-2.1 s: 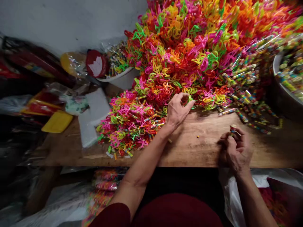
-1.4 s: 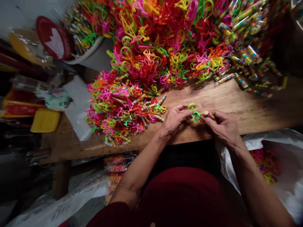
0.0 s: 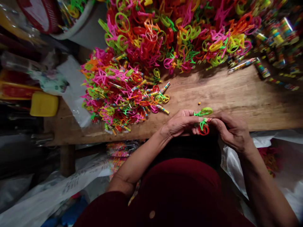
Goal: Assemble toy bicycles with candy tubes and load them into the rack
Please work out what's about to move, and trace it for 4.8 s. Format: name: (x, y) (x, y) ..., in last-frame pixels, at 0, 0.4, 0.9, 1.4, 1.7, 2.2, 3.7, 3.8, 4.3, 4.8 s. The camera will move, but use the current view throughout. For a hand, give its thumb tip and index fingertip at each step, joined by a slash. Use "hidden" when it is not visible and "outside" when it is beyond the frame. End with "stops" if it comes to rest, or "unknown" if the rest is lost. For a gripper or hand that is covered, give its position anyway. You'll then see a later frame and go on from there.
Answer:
green toy bicycle: (203, 120) (203, 119) (54, 21) hidden hidden hidden hidden hidden hidden hidden
candy tube: hidden hidden (261, 69) (251, 81) (228, 96) (231, 93) (233, 93) (236, 92) (235, 88) (208, 107)
left hand: (211, 120)/(206, 122) (213, 120)/(203, 122) (62, 35)/(48, 24) (174, 67)/(177, 63) (169, 77)/(169, 62) (170, 60)/(170, 49) (186, 92)/(184, 90) (185, 93)/(185, 89) (190, 103)/(190, 94) (196, 101)/(193, 105)
right hand: (211, 121)/(207, 125) (209, 121)/(208, 127) (262, 74)/(269, 71) (250, 90)/(251, 83) (227, 99)/(229, 96) (226, 95)/(230, 92) (245, 95)/(236, 88) (250, 96)/(244, 83) (234, 91)/(235, 87) (206, 113)/(204, 106)

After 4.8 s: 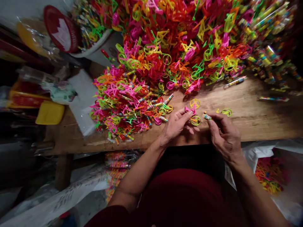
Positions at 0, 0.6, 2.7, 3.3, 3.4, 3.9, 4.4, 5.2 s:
candy tube: (210, 118) (207, 125) hidden hidden hidden hidden hidden hidden
pink toy bicycle with yellow wheels: (193, 112) (202, 121) hidden hidden hidden hidden hidden hidden
yellow toy bicycle: (223, 113) (223, 113) (229, 120) (222, 115) (219, 116) (209, 114) (211, 115) (215, 120)
candy tube: (274, 99) (274, 99) (274, 99) (272, 96) (269, 98) (219, 119) (234, 118) (220, 124)
left hand: (199, 112)/(196, 116) (207, 121)/(203, 123) unknown
right hand: (208, 123)/(206, 117) (209, 125)/(205, 124) (222, 125)/(218, 120) (268, 102)/(270, 94) (267, 100)/(268, 94) (218, 123)/(212, 118) (225, 121)/(224, 117) (219, 126)/(220, 122)

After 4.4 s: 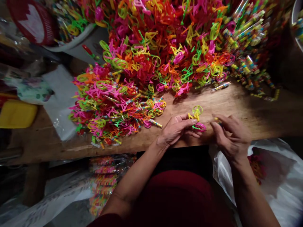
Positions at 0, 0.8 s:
candy tube: (219, 121) (207, 127)
left hand: (200, 122)/(199, 120) (202, 127)/(205, 128)
right hand: (211, 123)/(211, 119) (207, 128)/(207, 124)

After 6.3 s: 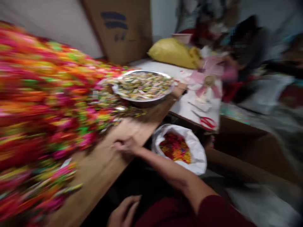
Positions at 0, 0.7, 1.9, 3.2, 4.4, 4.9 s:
pink toy bicycle with red wheels: hidden hidden (85, 168) (92, 166) (104, 169) outside
candy tube: hidden hidden hidden (102, 158) (104, 169) (7, 187)
left hand: (141, 202)/(145, 202) (76, 165)/(80, 164) (84, 164)/(89, 163) (87, 165)/(98, 161) (104, 166)/(106, 168) outside
right hand: (118, 144)/(114, 149) (114, 148)/(114, 149) (106, 132)/(107, 132) (103, 159)/(103, 157) (108, 169)/(100, 172) (103, 151)/(98, 145)

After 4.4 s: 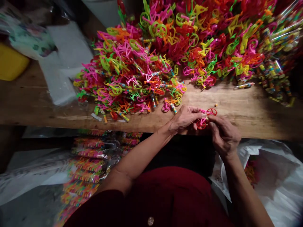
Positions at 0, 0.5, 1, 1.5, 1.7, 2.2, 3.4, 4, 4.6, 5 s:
pink toy bicycle with red wheels: (205, 118) (166, 54) hidden hidden hidden hidden hidden hidden hidden hidden
candy tube: (210, 120) (172, 67) hidden hidden hidden hidden hidden hidden hidden hidden
candy tube: (244, 86) (244, 86) (244, 86) (248, 84) (247, 88) (245, 90) (219, 72) (219, 104) (226, 105) (215, 106)
pink toy bicycle with yellow and green wheels: hidden hidden hidden hidden hidden hidden hidden (215, 85) (209, 100) (210, 104)
left hand: (208, 115)/(208, 118) (167, 56)/(165, 54) (196, 82)/(197, 82) (195, 82)/(199, 75) (198, 82)/(204, 76) (196, 80)/(199, 72) (200, 26)/(202, 32) (226, 73)/(215, 82) (211, 99)/(210, 100) (213, 100)/(215, 100)
right hand: (211, 124)/(207, 118) (224, 104)/(228, 92) (213, 81)/(215, 78) (225, 86)/(220, 86) (244, 89)/(239, 87) (241, 89)/(241, 88) (213, 79)/(217, 73) (226, 89)/(220, 102) (231, 104)/(226, 101) (220, 106)/(217, 104)

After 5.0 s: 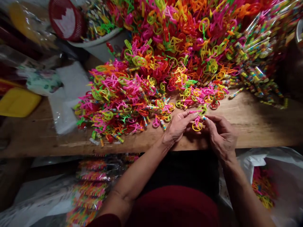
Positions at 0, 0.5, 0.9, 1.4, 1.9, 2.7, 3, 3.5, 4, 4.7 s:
candy tube: (205, 119) (206, 121) (208, 122) (206, 123) (207, 126) hidden hidden hidden hidden hidden
pink toy bicycle with yellow and green wheels: (199, 118) (200, 121) (202, 122) (200, 123) (201, 125) (130, 58) hidden hidden hidden hidden
pink toy bicycle with lime wheels: hidden hidden hidden hidden hidden hidden hidden (192, 107) (189, 112) (196, 120)
candy tube: (236, 93) (236, 93) (236, 93) (236, 93) (236, 93) (236, 93) (236, 93) (236, 93) (235, 91) (210, 118)
left hand: (200, 114)/(203, 113) (200, 117)/(203, 117) (207, 119)/(205, 120) (206, 119)/(204, 122) (204, 121)/(205, 122) (137, 70)/(133, 56) (152, 70)/(153, 62) (196, 101)/(193, 106) (191, 112)/(190, 112) (199, 121)/(196, 121)
right hand: (207, 120)/(205, 117) (209, 121)/(206, 121) (211, 123)/(208, 121) (209, 124)/(206, 122) (208, 127)/(205, 127) (188, 108)/(187, 110) (205, 103)/(207, 108) (204, 111)/(200, 112) (231, 96)/(229, 95) (200, 119)/(202, 124)

